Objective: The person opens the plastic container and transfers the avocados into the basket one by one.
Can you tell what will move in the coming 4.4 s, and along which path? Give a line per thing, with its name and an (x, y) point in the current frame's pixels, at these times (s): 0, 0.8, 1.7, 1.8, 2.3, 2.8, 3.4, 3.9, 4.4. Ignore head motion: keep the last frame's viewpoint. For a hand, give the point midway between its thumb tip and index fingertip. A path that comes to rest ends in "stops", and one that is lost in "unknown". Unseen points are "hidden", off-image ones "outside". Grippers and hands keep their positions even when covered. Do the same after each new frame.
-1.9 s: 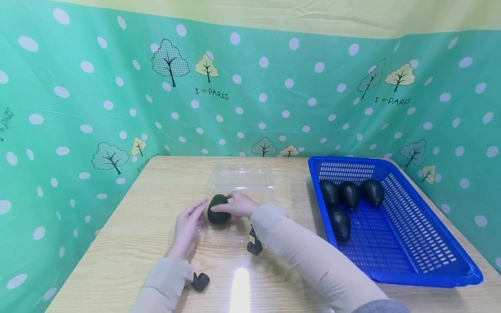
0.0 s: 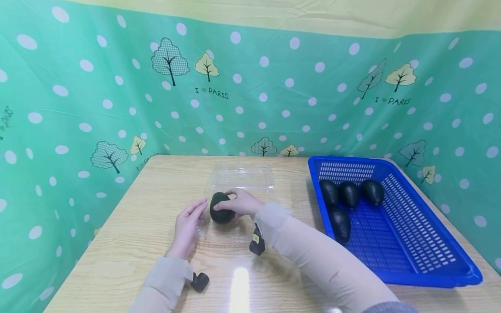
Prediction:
dark green avocado: (222, 208) (226, 201) (238, 195) (240, 194) (250, 191) (259, 191) (271, 191) (285, 188) (302, 186)
right hand: (215, 202) (220, 194) (234, 188) (237, 186) (248, 183) (257, 183) (270, 184) (286, 184) (302, 180)

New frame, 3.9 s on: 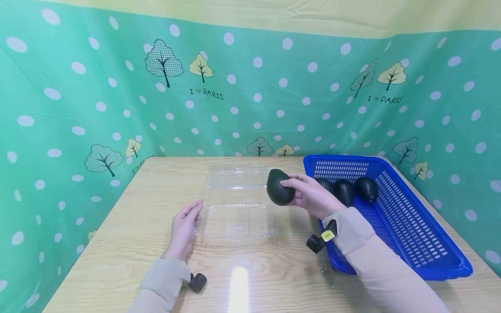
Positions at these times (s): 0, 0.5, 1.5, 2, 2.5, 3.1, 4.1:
dark green avocado: (280, 187) (298, 184) (326, 182) (338, 187) (345, 195) (351, 199) (357, 207)
right hand: (281, 183) (298, 179) (328, 176) (339, 182) (347, 186) (353, 191) (356, 200)

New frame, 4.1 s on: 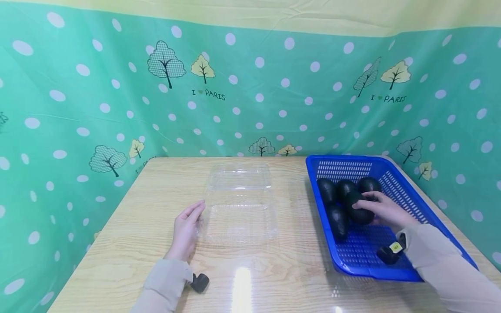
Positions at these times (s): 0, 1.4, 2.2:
dark green avocado: (359, 208) (361, 216) (361, 218)

